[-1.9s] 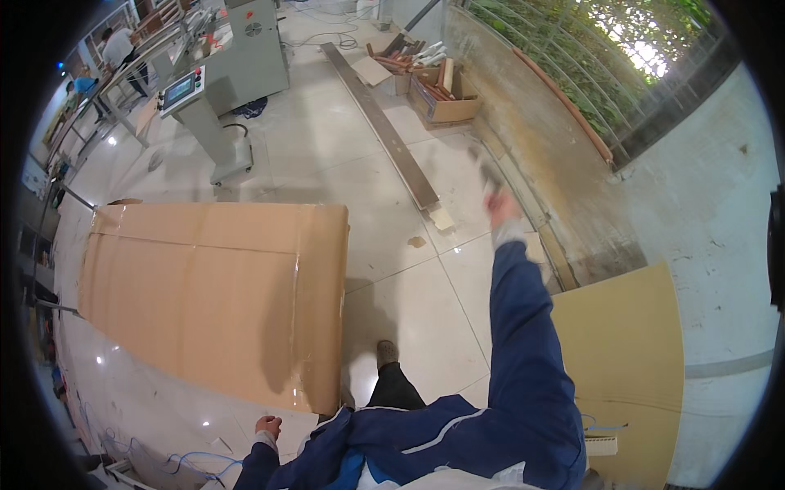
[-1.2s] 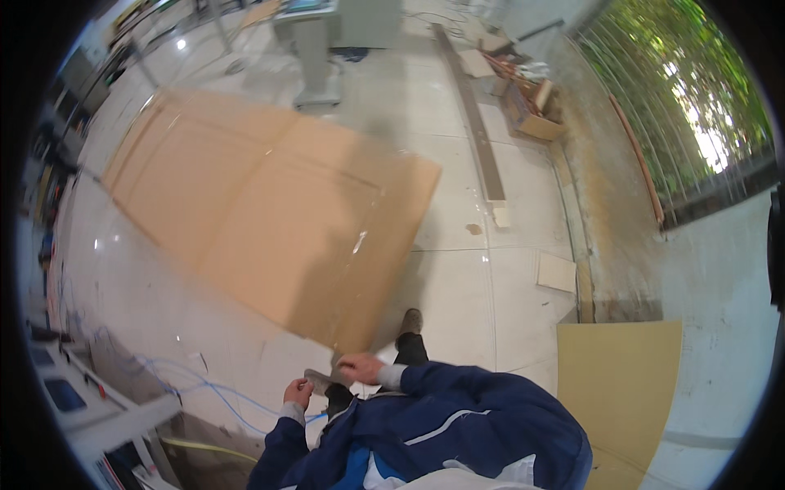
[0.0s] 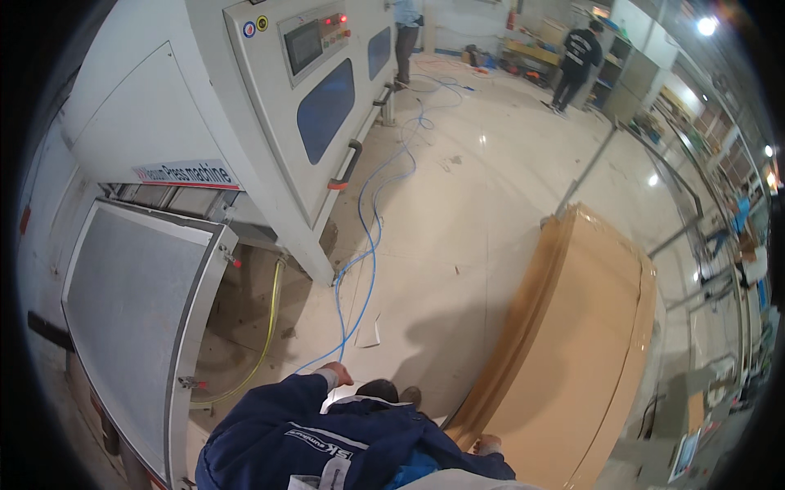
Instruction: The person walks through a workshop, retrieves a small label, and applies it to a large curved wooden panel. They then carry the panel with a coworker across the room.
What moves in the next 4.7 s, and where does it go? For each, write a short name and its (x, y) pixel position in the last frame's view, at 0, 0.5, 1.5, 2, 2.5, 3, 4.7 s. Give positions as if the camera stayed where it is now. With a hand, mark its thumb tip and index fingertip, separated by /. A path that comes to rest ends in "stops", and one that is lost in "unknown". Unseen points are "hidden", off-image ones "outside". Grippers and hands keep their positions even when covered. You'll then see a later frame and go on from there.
left hand: (351, 386)/(344, 382) (370, 306)/(366, 309) (461, 160)/(455, 166) (470, 103)/(467, 106) (457, 96)/(455, 101) (427, 81)/(425, 84) (436, 71)/(436, 73)
right hand: (480, 435)/(476, 439) (509, 287)/(508, 291) (534, 154)/(534, 158) (529, 132)/(530, 133) (504, 92)/(505, 94) (469, 70)/(470, 72) (404, 55)/(405, 55)

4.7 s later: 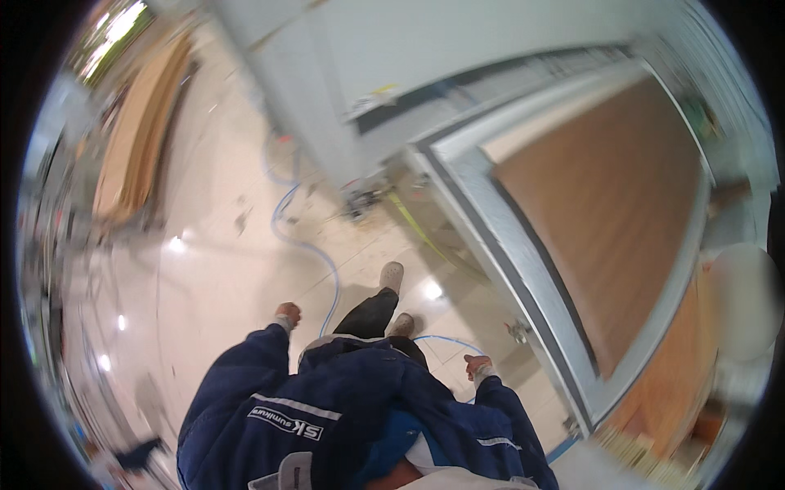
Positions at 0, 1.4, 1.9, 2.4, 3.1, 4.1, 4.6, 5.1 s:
left hand: (303, 315)/(303, 315) (177, 284)/(180, 284) (154, 230)/(154, 225) (150, 144)/(151, 148) (164, 104)/(164, 107) (171, 103)/(170, 108) (164, 108)/(164, 111) (167, 100)/(166, 103)
right hand: (461, 357)/(463, 363) (221, 158)/(229, 160) (199, 81)/(208, 74) outside (197, 31)/(198, 29) (200, 6)/outside outside outside

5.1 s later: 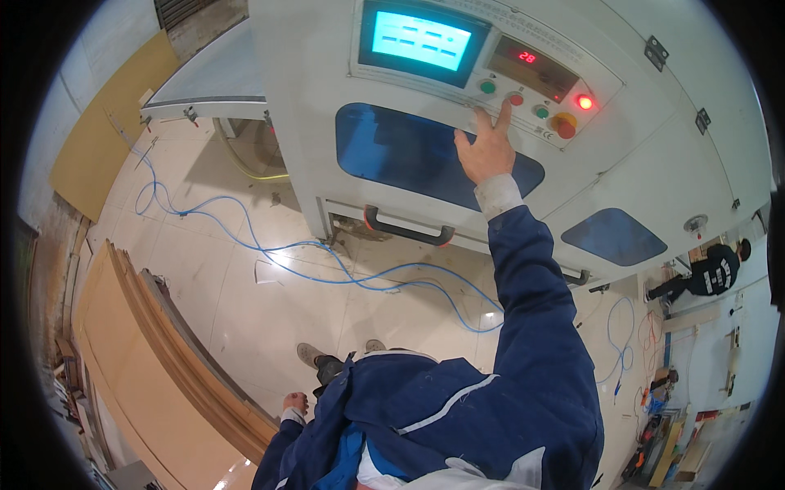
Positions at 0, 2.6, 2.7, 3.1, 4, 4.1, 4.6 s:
left hand: (302, 392)/(305, 396) (395, 408)/(391, 407) (400, 408)/(393, 406) (473, 390)/(466, 389) (584, 441)/(584, 440) (587, 448)/(587, 445) (597, 469)/(596, 464)
right hand: (461, 133)/(478, 108) (486, 484)/(483, 483) (490, 480)/(488, 479) (552, 460)/(551, 459) outside outside outside

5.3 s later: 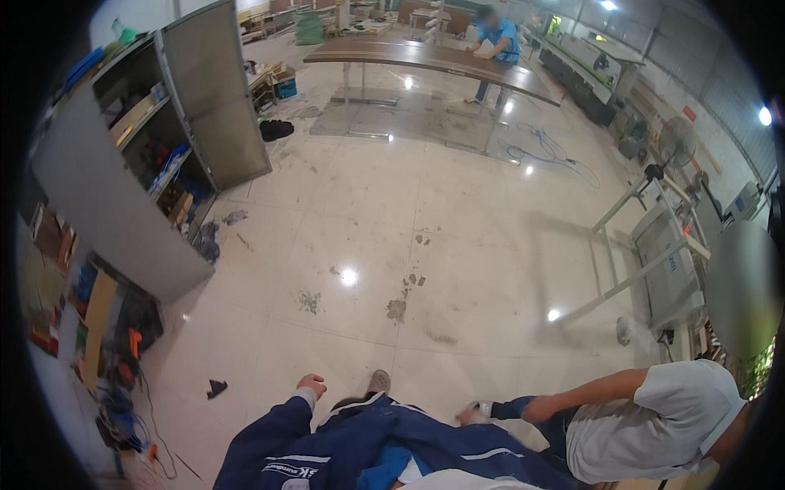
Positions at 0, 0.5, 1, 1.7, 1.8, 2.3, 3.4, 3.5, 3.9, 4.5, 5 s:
wheeled metal rack with white padded arms: (428, 23) (428, 23) (428, 23) (428, 23) (428, 23) (428, 23) (428, 23) (428, 23) (428, 23) (428, 23) (520, 37)
left hand: (325, 385)/(320, 383) (341, 291)/(333, 297) (457, 165)/(451, 169) (502, 161)/(495, 163) (521, 151)/(516, 153) (574, 137)/(571, 139) (560, 104)/(557, 106) (559, 104)/(557, 106) (550, 91)/(548, 93) (544, 45)/(540, 44) (527, 28)/(525, 24)
right hand: (462, 419)/(461, 414) (491, 268)/(492, 273) (518, 286)/(519, 289) (568, 201)/(571, 207) (568, 206)/(570, 211) (592, 168)/(592, 171) (590, 120)/(591, 121) (589, 116)/(590, 118) (579, 111)/(579, 113) (567, 89)/(567, 90) (541, 53)/(541, 54)

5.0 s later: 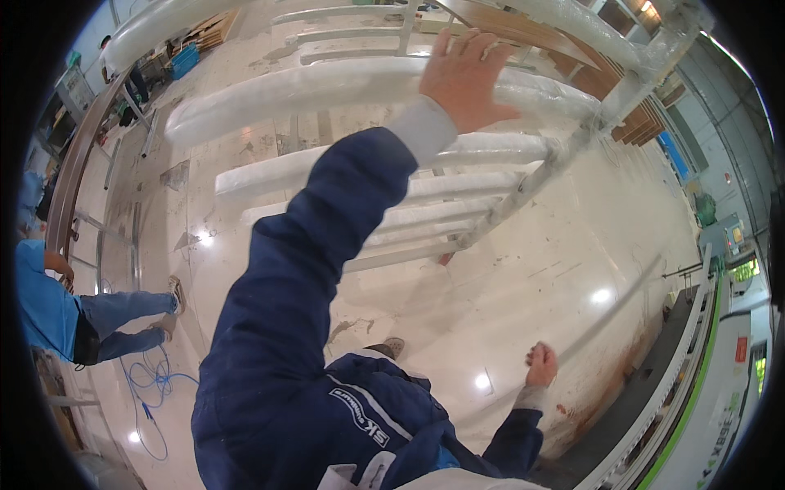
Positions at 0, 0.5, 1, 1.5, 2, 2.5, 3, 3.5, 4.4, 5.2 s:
wheeled metal rack with white padded arms: (423, 153) (427, 199) (413, 132) (437, 99) (389, 112) (413, 135) (369, 120) (366, 81) (366, 81) hidden
left hand: (514, 107)/(509, 53) (475, 98)/(481, 56) (481, 81)/(482, 45) (494, 95)/(482, 61) (515, 116)/(500, 79) (505, 126)/(499, 88) (427, 132)/(428, 92) (504, 266)/(495, 259) (574, 268)/(567, 265) (645, 280)/(641, 279)
right hand: (540, 348)/(538, 346) (583, 133)/(607, 123) (576, 111)/(592, 103) (601, 108)/(589, 98) (584, 114)/(573, 103) (592, 145)/(582, 134) (540, 354)/(541, 359) (528, 381)/(525, 381) (595, 380)/(593, 382) (671, 322)/(669, 324)

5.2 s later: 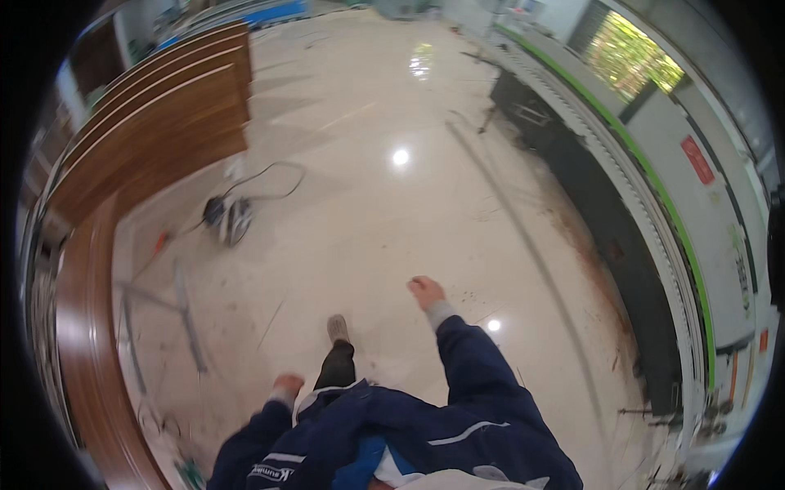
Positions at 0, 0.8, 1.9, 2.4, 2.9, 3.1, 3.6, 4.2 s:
left hand: (303, 385)/(299, 384) (318, 173)/(316, 175) (354, 70)/(353, 71) (365, 66)/(362, 68) (394, 42)/(391, 44) (409, 32)/(406, 35) (414, 37)/(414, 38) (439, 45)/(437, 45)
right hand: (413, 292)/(415, 289) (423, 222)/(428, 230) (415, 110)/(418, 117) (432, 49)/(434, 54) (437, 65)/(438, 70) (438, 62)/(439, 66) (437, 53)/(435, 57) (390, 48)/(386, 51)

